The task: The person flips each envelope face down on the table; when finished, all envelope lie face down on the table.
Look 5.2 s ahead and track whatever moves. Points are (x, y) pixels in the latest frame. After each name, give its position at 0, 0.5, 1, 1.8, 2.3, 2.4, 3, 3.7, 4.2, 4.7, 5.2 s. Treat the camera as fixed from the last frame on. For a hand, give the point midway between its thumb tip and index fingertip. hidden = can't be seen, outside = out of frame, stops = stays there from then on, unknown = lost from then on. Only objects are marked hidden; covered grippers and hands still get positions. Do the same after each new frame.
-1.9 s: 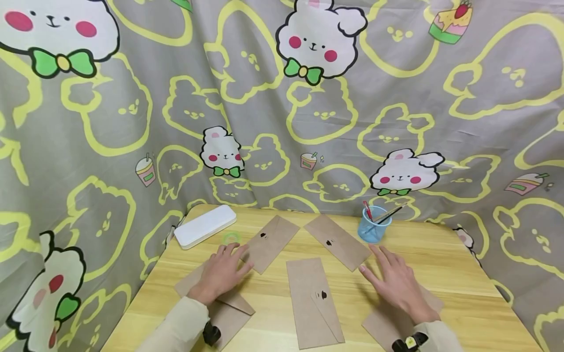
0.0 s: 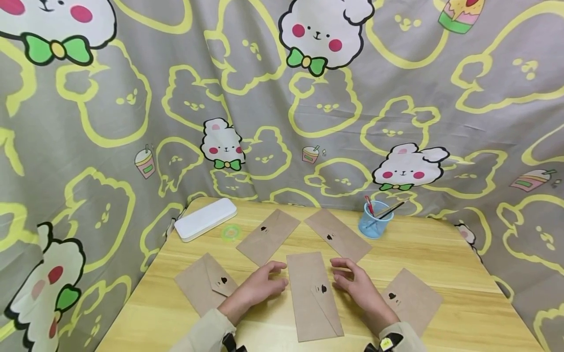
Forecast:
brown paper envelope: (314, 294) (312, 295) (312, 294) (309, 294) (309, 283) (309, 281) (311, 286) (313, 286) (312, 278) (311, 274) (311, 264)
left hand: (287, 276) (289, 279) (290, 280) (292, 284) (292, 292) (292, 292) (291, 297) (285, 291) (276, 283) (271, 280) (269, 271)
right hand: (334, 271) (331, 271) (326, 274) (327, 271) (334, 266) (335, 266) (345, 257) (350, 261) (354, 260) stops

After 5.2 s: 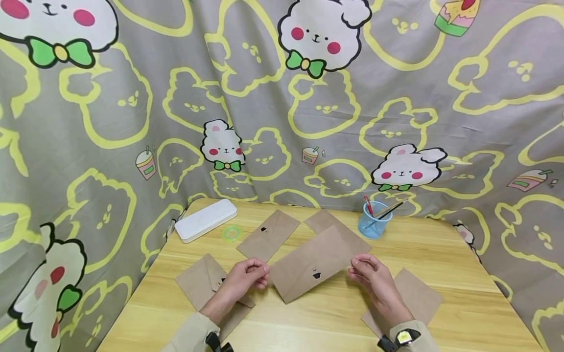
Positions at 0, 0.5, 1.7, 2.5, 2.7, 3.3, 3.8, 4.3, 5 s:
brown paper envelope: (310, 264) (313, 253) (310, 276) (310, 280) (311, 282) stops
left hand: (269, 272) (268, 260) (267, 254) (279, 246) (283, 246) (284, 249) (259, 248) (224, 252) (183, 260)
right hand: (355, 261) (359, 255) (355, 289) (342, 307) (341, 312) (338, 311) (321, 286) (293, 278) (268, 288)

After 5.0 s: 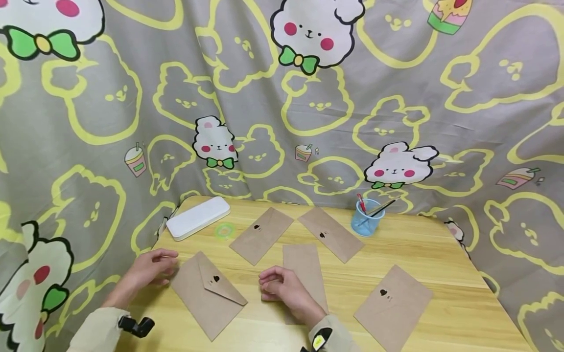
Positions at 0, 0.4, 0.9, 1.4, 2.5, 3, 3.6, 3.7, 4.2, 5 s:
brown paper envelope: (207, 294) (207, 294) (208, 295) (209, 295) (209, 290) (216, 282) (222, 275) (223, 274) (224, 263) (222, 257)
right hand: (260, 286) (251, 295) (247, 296) (247, 297) (244, 297) (254, 286) (264, 278) (264, 276) (266, 270) (267, 269)

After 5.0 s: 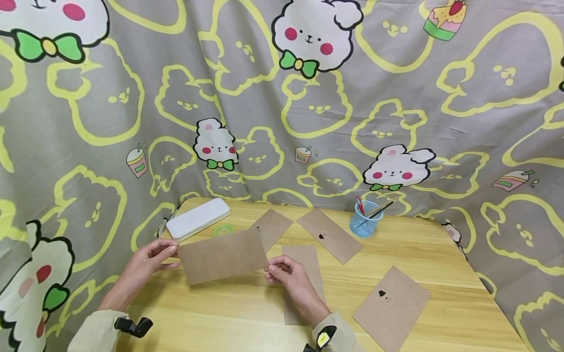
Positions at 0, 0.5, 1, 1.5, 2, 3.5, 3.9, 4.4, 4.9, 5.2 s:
brown paper envelope: (222, 257) (220, 269) (217, 279) (216, 287) (214, 290) (214, 298) stops
left hand: (175, 248) (177, 255) (178, 260) (180, 265) (182, 266) (196, 255) (214, 247) (230, 247) stops
right hand: (266, 270) (262, 282) (256, 287) (254, 298) (253, 295) (266, 271) (270, 258) (267, 257) stops

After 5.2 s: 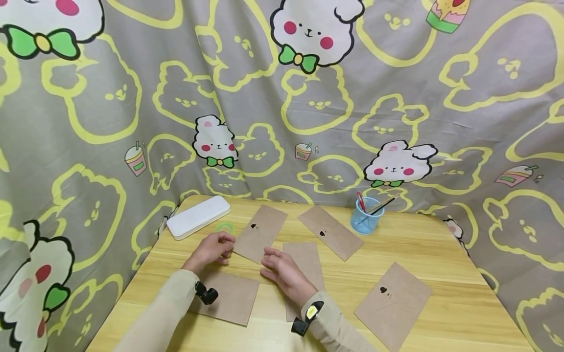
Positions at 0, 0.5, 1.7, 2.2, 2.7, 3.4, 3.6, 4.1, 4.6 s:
brown paper envelope: (260, 234) (259, 233) (256, 233) (263, 244) (271, 256) (274, 258) (277, 258) (283, 257) (285, 258)
left hand: (233, 245) (234, 244) (229, 247) (233, 253) (237, 259) (237, 256) (238, 256) stops
right hand: (264, 257) (265, 257) (267, 253) (281, 246) (304, 241) (314, 249) (316, 251) (325, 252) (328, 255)

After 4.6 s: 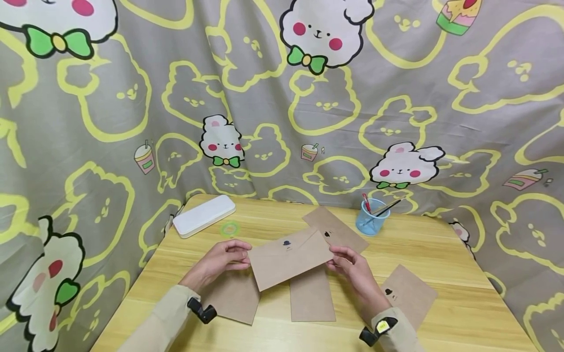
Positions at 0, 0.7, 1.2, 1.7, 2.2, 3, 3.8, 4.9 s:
brown paper envelope: (291, 258) (294, 248) (296, 247) (296, 254) (295, 259) (289, 254) (276, 241) (265, 238)
right hand: (333, 256) (338, 251) (340, 248) (338, 252) (337, 255) (328, 254) (314, 237) (301, 229)

